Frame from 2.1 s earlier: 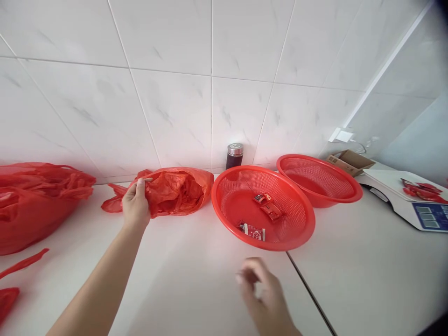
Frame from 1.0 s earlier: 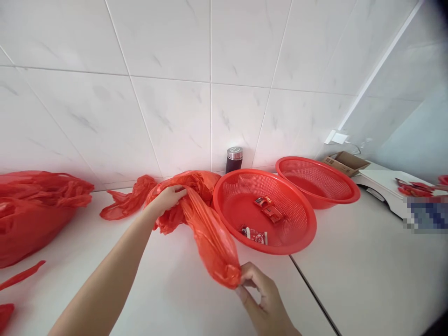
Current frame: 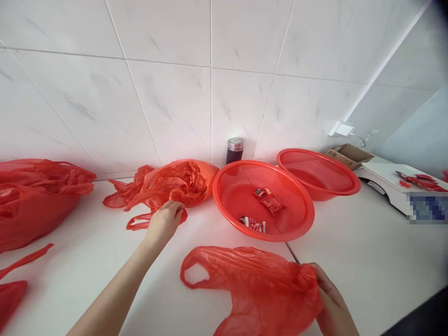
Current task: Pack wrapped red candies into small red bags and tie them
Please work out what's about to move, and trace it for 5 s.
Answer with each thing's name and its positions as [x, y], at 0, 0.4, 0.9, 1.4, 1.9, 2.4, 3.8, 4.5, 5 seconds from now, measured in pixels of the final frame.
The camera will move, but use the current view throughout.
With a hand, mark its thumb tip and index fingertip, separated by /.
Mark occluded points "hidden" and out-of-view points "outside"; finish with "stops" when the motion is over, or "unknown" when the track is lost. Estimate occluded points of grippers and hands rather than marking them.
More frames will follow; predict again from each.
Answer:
small red plastic bag: [262, 287] [247, 282] [238, 269] [235, 267] [249, 271] [246, 301] [237, 287] [233, 288] [224, 298]
red and white wrapped candies: [253, 224] [253, 224] [253, 224] [253, 224] [253, 224] [253, 224] [265, 195] [247, 229] [209, 289]
left hand: [182, 210]/[185, 209] [178, 218]/[182, 200] [189, 180]/[190, 175] [188, 176]/[181, 163] [205, 250]/[207, 252] [191, 309]/[196, 257] [189, 270]/[201, 248] [191, 274]/[189, 240] [184, 283]/[177, 241]
right hand: [300, 277]/[302, 281] [304, 284]/[300, 277] [233, 309]/[227, 285] [251, 281]/[245, 283] [278, 301]/[281, 303] outside [264, 198]/[258, 192] [237, 231]/[231, 220] [243, 203]/[234, 186]

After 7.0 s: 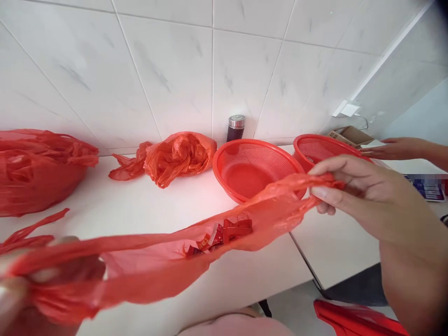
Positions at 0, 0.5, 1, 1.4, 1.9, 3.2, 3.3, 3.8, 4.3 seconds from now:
small red plastic bag: [199, 247] [163, 267] [151, 227] [154, 213] [164, 221] [172, 208] [171, 208] [168, 210] [173, 212]
right hand: [300, 192]/[299, 186] [233, 191]/[229, 185] [161, 184]/[165, 181] [161, 183]/[152, 178] [169, 184]/[171, 189] [189, 194]/[191, 191] [190, 194]/[192, 192] [192, 187]/[201, 194] [187, 187]/[194, 192]

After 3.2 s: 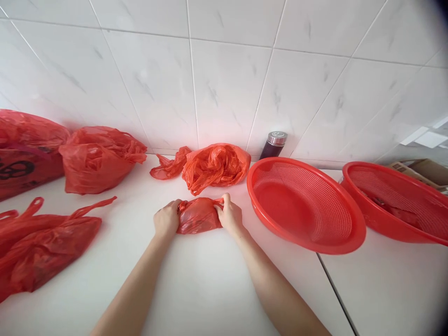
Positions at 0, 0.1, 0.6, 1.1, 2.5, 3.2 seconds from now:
small red plastic bag: [199, 216] [198, 215] [196, 218] [203, 223] [65, 262] hidden
left hand: [178, 207]/[184, 206] [178, 207]/[182, 207] [161, 209]/[166, 217] [195, 215]/[196, 211] [57, 253]/[52, 245] unknown
right hand: [217, 205]/[220, 202] [218, 205]/[220, 203] [223, 199]/[231, 209] [221, 200]/[226, 207] [222, 204]/[226, 199] [220, 204]/[223, 201]

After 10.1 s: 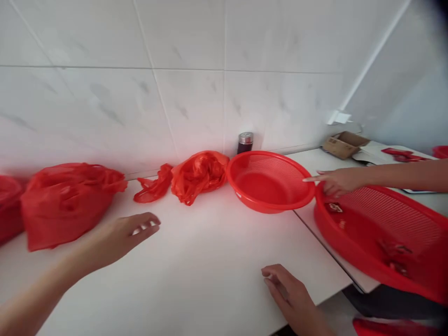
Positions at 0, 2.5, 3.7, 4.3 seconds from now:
small red plastic bag: hidden [199, 175] [253, 245] [248, 256]
left hand: [157, 226]/[157, 224] [202, 180]/[204, 187] [242, 250]/[245, 231] [236, 250]/[242, 244]
right hand: [270, 279]/[263, 276] [267, 257]/[263, 256] [274, 217]/[265, 209] [266, 254]/[252, 237]

